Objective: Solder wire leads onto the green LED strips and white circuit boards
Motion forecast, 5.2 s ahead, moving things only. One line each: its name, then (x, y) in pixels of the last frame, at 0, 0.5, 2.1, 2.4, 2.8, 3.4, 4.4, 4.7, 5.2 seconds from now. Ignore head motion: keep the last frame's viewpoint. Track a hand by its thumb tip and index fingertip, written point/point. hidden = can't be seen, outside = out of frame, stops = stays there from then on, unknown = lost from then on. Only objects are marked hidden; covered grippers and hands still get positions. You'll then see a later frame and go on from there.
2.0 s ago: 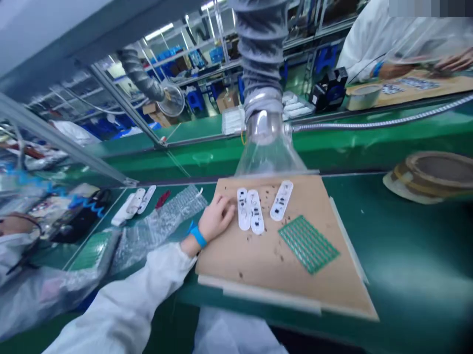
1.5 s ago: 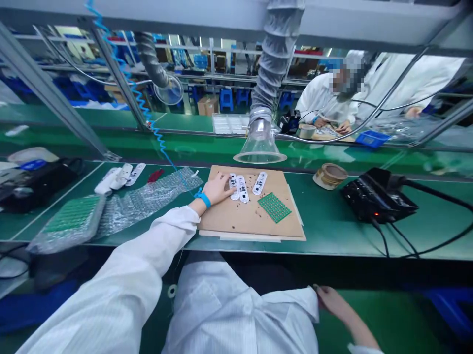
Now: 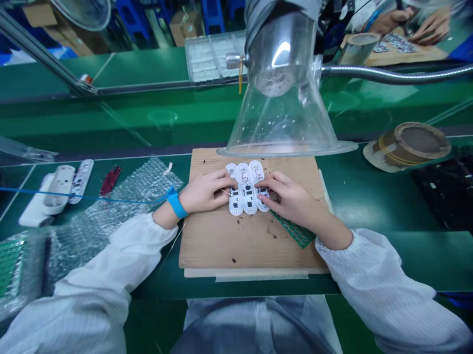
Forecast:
black soldering iron: hidden hidden hidden (352, 166) (324, 177) (309, 187) (303, 191) (303, 190) (297, 191)
thin silver solder wire: (177, 236) (197, 254) hidden (183, 230) (187, 221) (192, 215) (190, 217) (189, 216) (185, 216)
left hand: (227, 191)/(236, 190) (235, 205)/(238, 209) unknown
right hand: (259, 195)/(255, 190) (248, 217)/(255, 210) unknown

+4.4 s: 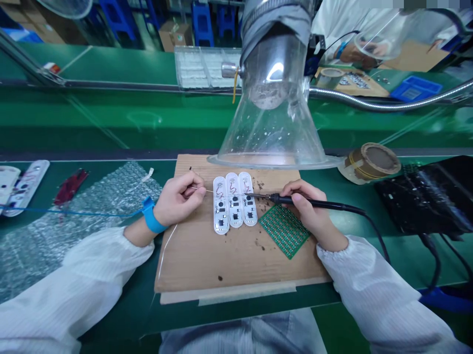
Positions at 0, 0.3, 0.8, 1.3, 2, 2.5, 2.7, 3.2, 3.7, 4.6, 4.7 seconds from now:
black soldering iron: (289, 201) (289, 200) (283, 201) (278, 203) (274, 204) (274, 207) (269, 210) (266, 210) (265, 210) (266, 209) (270, 206)
thin silver solder wire: (173, 231) (173, 230) (171, 231) (170, 231) (169, 232) (163, 228) (162, 230) (161, 231) (163, 233) stops
left hand: (202, 188)/(198, 194) (203, 188)/(199, 194) (196, 187)/(190, 194) (198, 187)/(193, 194) (196, 187)/(192, 196) (183, 181)/(177, 190) (185, 181)/(178, 190) (189, 182)/(183, 191) (186, 179)/(178, 189) (187, 180)/(180, 190) (189, 180)/(183, 190)
right hand: (292, 193)/(282, 197) (293, 193)/(284, 197) (284, 195)/(277, 197) (280, 198)/(274, 200) (273, 199)/(268, 201) (277, 199)/(270, 202) (270, 205)/(265, 204) (264, 208)/(259, 204) (266, 206)/(261, 206) (267, 205)/(261, 204) (273, 202)/(267, 202)

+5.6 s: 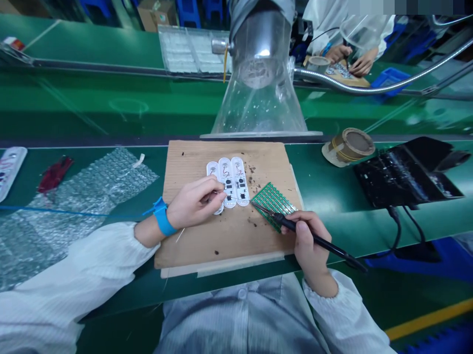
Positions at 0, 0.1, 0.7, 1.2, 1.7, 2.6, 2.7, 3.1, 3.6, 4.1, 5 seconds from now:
black soldering iron: (291, 225) (291, 225) (291, 225) (288, 226) (283, 226) (276, 226) (276, 225) (275, 227) (273, 226) (271, 226) (269, 228)
thin silver solder wire: (182, 232) (183, 232) (183, 232) (183, 231) (183, 231) (172, 225) stops
left hand: (223, 194)/(221, 199) (223, 194)/(221, 199) (225, 195)/(222, 200) (225, 194)/(223, 200) (224, 194)/(221, 200) (208, 188)/(205, 193) (211, 191)/(207, 196) (218, 195)/(213, 199) (217, 196)/(211, 200) (216, 196)/(209, 202) (215, 196)/(207, 203)
right hand: (296, 219)/(288, 219) (296, 220)/(288, 220) (297, 221)/(288, 220) (293, 222)/(285, 220) (286, 224)/(280, 220) (283, 220)/(274, 219) (282, 221)/(273, 220) (280, 222)/(271, 222) (277, 223)/(269, 221) (276, 224)/(269, 221) (271, 228)/(265, 222)

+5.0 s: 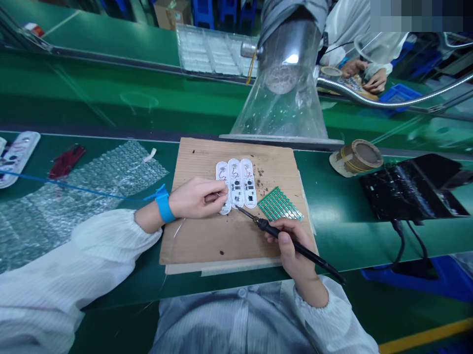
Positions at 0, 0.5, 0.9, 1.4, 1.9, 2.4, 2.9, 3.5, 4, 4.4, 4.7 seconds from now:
black soldering iron: (276, 232) (278, 235) (272, 235) (270, 236) stops

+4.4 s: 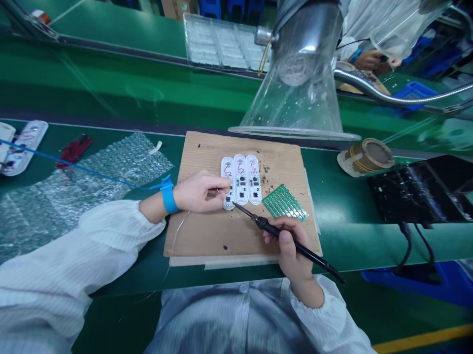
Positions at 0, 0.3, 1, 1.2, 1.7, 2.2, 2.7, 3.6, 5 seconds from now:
white oval circuit board: (228, 183) (228, 183) (228, 183) (228, 183) (228, 183) (228, 183) (228, 183) (228, 183) (240, 192)
white oval circuit board: (241, 179) (241, 179) (241, 179) (241, 179) (241, 179) (241, 179) (241, 179) (241, 179) (255, 188)
white oval circuit board: (253, 179) (253, 179) (253, 179) (253, 179) (253, 179) (253, 179) (253, 179) (253, 179) (272, 189)
green LED strip panel: (285, 206) (285, 206) (285, 206) (285, 206) (285, 206) (285, 206) (285, 206) (285, 206) (292, 215)
brown cardboard sheet: (242, 196) (242, 196) (242, 196) (242, 196) (242, 196) (242, 196) (242, 196) (242, 196) (236, 211)
black soldering iron: (274, 230) (271, 232) (269, 233) (270, 232) (268, 233) (274, 232) (275, 232) (302, 219) (344, 237)
left hand: (222, 195)/(213, 199) (222, 195)/(213, 199) (221, 196)/(212, 198) (220, 197)/(211, 198) (220, 197)/(211, 198) (226, 196)/(217, 201) (228, 198)/(219, 203) (229, 177)/(223, 182) (173, 173)/(178, 172)
right hand: (278, 230)/(271, 224) (274, 233)/(268, 226) (270, 236)/(265, 226) (272, 235)/(266, 225) (271, 237)/(265, 226) (281, 230)/(271, 226) (281, 229)/(272, 227) (306, 225)/(299, 214) (323, 228)/(332, 221)

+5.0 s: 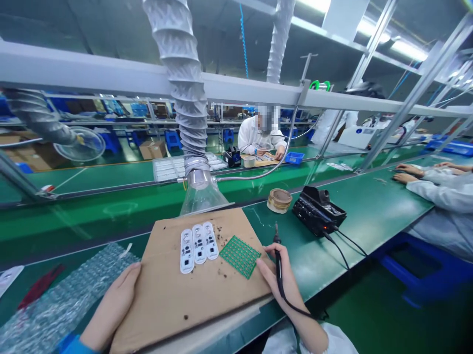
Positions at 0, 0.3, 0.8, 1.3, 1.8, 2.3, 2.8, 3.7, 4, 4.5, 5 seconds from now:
white oval circuit board: (187, 251) (184, 238) (181, 208) (172, 194) stops
white oval circuit board: (199, 244) (196, 232) (191, 205) (179, 192) stops
white oval circuit board: (211, 241) (207, 229) (200, 201) (189, 198) (175, 194) stops
green LED strip panel: (240, 257) (237, 239) (225, 210) (240, 224) (228, 247) (212, 250) stops
brown cardboard sheet: (197, 274) (201, 254) (194, 217) (204, 242) (189, 269) (194, 256) stops
black soldering iron: (278, 258) (275, 235) (247, 205) (265, 223) (247, 237) (231, 240) (248, 224) (243, 247) (242, 249) (243, 248) (244, 253)
thin silver solder wire: hidden hidden hidden hidden hidden (166, 283) (167, 271) (164, 284) stops
left hand: (138, 262)/(143, 262) (141, 254)/(147, 257) (155, 221)/(160, 225) unknown
right hand: (261, 257)/(269, 249) (255, 235)/(267, 226) (233, 207)/(243, 199) (248, 227)/(257, 216) (236, 256)/(237, 242) (219, 260)/(221, 244) (243, 223)/(242, 224) (238, 245)/(239, 246) (236, 246)/(238, 247) (238, 245)/(239, 247) (239, 248)/(242, 252)

